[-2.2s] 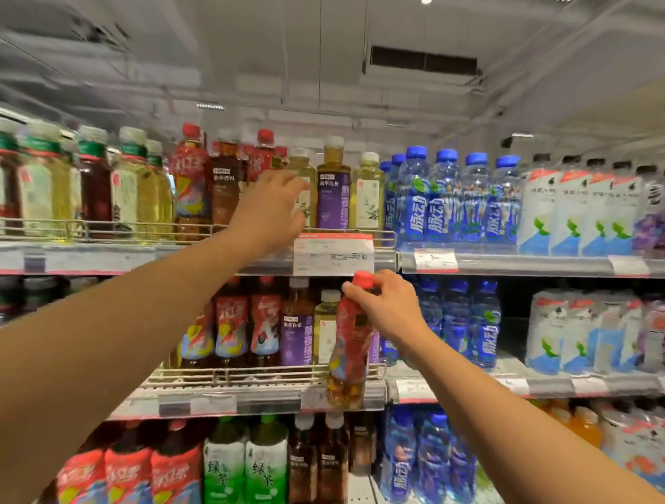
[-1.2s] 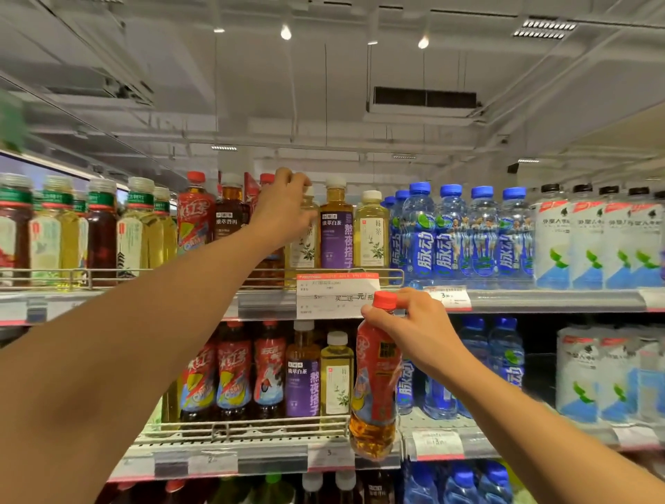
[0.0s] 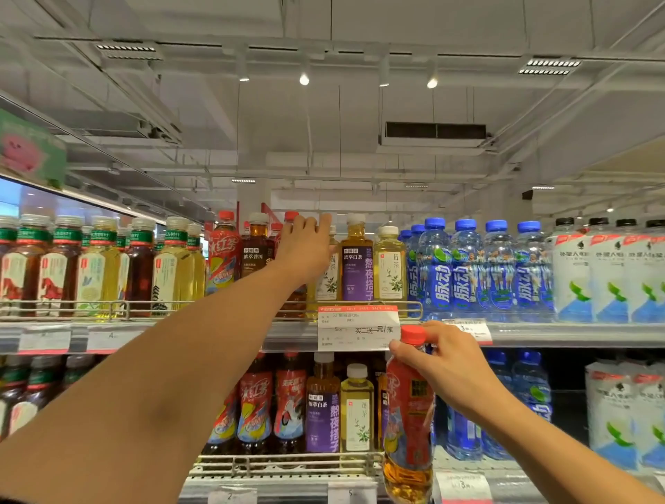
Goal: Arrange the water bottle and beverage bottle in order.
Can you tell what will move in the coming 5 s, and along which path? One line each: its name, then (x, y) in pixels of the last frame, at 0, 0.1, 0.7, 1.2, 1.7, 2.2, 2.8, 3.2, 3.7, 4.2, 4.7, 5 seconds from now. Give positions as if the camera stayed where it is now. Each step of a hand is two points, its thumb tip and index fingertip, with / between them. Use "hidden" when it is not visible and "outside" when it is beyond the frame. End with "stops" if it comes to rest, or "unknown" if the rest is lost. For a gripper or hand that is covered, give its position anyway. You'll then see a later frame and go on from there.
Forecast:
red-label iced tea bottle: (409, 416) (410, 412) (409, 420) (398, 415) (408, 421) (344, 381) (266, 263) (248, 255) (251, 264) (256, 262) stops
brown tea bottle with white cap: (256, 253) (256, 253) (256, 253) (260, 277) (259, 269) (226, 243) (216, 368) (213, 373) (212, 376) (211, 377) (212, 374) (259, 398)
left hand: (335, 246)/(326, 215) (334, 245)/(328, 222) (326, 256)/(322, 223) (275, 230)/(259, 208) (276, 231)/(245, 219) (215, 199)/(205, 195) (221, 310)/(218, 303) (223, 314)/(221, 306) (224, 313)/(224, 305) (224, 313)/(224, 307) (230, 311)/(228, 310) (277, 340)/(270, 333)
right hand: (392, 338)/(396, 352) (393, 338)/(399, 350) (389, 343)/(394, 355) (382, 341)/(391, 361) (387, 343)/(396, 360) (328, 306)/(338, 324) (266, 201)/(281, 225) (241, 201)/(260, 216) (232, 220)/(259, 215) (271, 236)/(293, 227) (273, 239)/(293, 214) (334, 360)/(339, 352)

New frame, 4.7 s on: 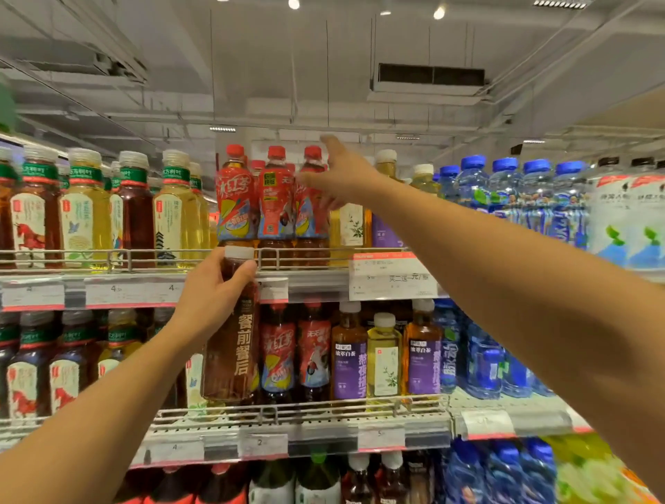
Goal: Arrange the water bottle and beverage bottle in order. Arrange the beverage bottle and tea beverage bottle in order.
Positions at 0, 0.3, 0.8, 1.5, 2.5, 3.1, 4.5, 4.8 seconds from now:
brown tea bottle with white cap: (233, 327) (313, 367) (499, 470) (469, 490) (441, 503) (439, 503) outside outside
left hand: (255, 258)/(251, 258) (316, 288)/(305, 281) (489, 408)/(467, 391) (363, 440)/(346, 394) (357, 445)/(344, 400) (355, 444)/(343, 398) (357, 448)/(346, 400) (357, 450)/(346, 400)
right hand: (298, 176)/(318, 147) (389, 308)/(390, 299) (459, 475)/(461, 417) (435, 488)/(442, 437) outside/(423, 461) (418, 475)/(422, 454) (372, 342)/(394, 335) (373, 371)/(382, 343)

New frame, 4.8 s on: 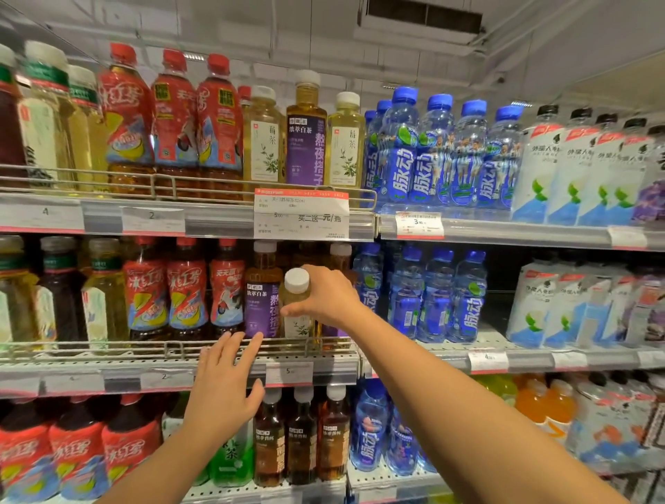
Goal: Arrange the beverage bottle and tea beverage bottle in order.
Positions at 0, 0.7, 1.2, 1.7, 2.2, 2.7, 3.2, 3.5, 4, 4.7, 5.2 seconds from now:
pale yellow tea bottle with white leaf label: (297, 310) (327, 366) (334, 355) (335, 350) (332, 359) (340, 314) (319, 87) (300, 115) (303, 143) stops
purple-label tea bottle: (306, 135) (306, 135) (306, 135) (307, 138) (305, 100) (241, 199) (224, 244) stops
left hand: (259, 382)/(256, 338) (259, 349)/(259, 336) (310, 90)/(292, 50) (330, 128)/(293, 65) (332, 101)/(304, 60) (272, 189)/(256, 150) (254, 225)/(246, 192) stops
right hand: (278, 310)/(294, 284) (332, 341)/(336, 336) (325, 338)/(334, 325) (325, 334)/(333, 320) (325, 335)/(332, 328) (325, 280)/(331, 276) (303, 48)/(319, 38) (284, 82)/(303, 58) (290, 119)/(299, 92) (281, 107)/(301, 107) (263, 85)/(282, 76)

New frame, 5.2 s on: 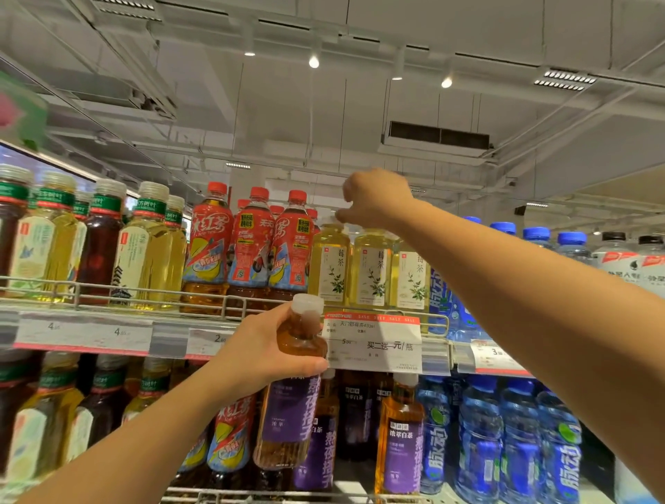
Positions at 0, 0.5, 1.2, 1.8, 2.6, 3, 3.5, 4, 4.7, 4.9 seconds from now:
purple-label tea bottle: (292, 385) (291, 384) (291, 385) (295, 386) (371, 427) (377, 429) (367, 441) (367, 432) (359, 437) (361, 438)
left hand: (327, 365)/(319, 322) (327, 364)/(320, 320) (326, 364)/(320, 318) (330, 365)/(319, 328) (407, 432)/(379, 373) (410, 429)/(385, 380) (394, 444)/(365, 392) (388, 418)/(359, 382) (379, 380)/(366, 375) (377, 386)/(356, 396)
right hand: (337, 215)/(353, 206) (325, 246)/(326, 225) (390, 227)/(404, 235) (413, 242)/(420, 211) outside outside stops

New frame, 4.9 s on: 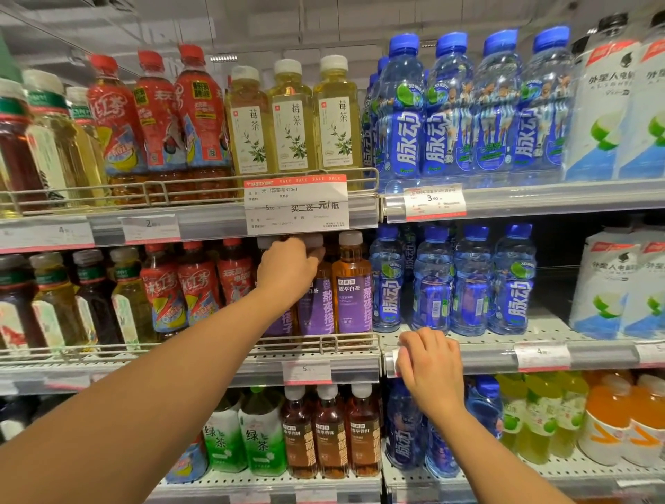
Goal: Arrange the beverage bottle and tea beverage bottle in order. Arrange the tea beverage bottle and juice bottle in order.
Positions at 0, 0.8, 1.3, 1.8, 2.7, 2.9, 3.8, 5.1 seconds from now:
left hand: (320, 249)/(303, 261) (246, 396)/(246, 358) (248, 375)/(252, 352) (270, 256)/(252, 257) (280, 281)/(258, 262) (255, 311)/(253, 280) (39, 499)/(62, 468) outside
right hand: (406, 347)/(406, 345) (334, 268)/(363, 246) (336, 279)/(356, 255) (336, 277)/(363, 252) (337, 292)/(365, 254) (342, 319)/(356, 282) outside/(173, 471) (42, 302)/(65, 254)

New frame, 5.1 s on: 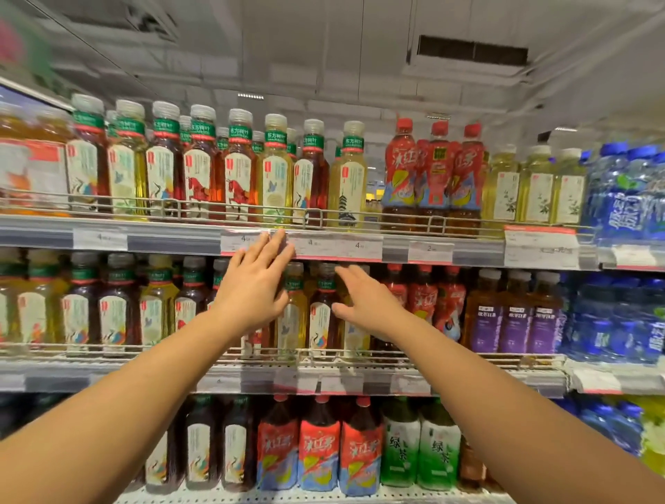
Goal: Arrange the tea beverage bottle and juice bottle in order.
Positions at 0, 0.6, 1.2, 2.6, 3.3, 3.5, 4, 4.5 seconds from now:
dark tea bottle with green neck band: (323, 317) (320, 314) (338, 317) (268, 328) (161, 314) (144, 312) (150, 310) (153, 311)
yellow tea bottle with green neck band: (157, 309) (157, 309) (157, 309) (159, 311) (57, 337) (45, 355) (85, 393) (84, 420)
left hand: (290, 287)/(291, 239) (284, 299)/(284, 242) (282, 300)/(284, 245) (173, 274)/(154, 277) (68, 308)/(67, 294) (68, 315)/(66, 304) (109, 350)/(110, 338) (117, 363)/(118, 363)
right hand: (331, 305)/(337, 265) (309, 303)/(328, 272) (327, 315)/(345, 298) (256, 326)/(269, 321) (139, 315)/(161, 300) (118, 305)/(148, 288) (127, 297)/(148, 278) (135, 280)/(170, 271)

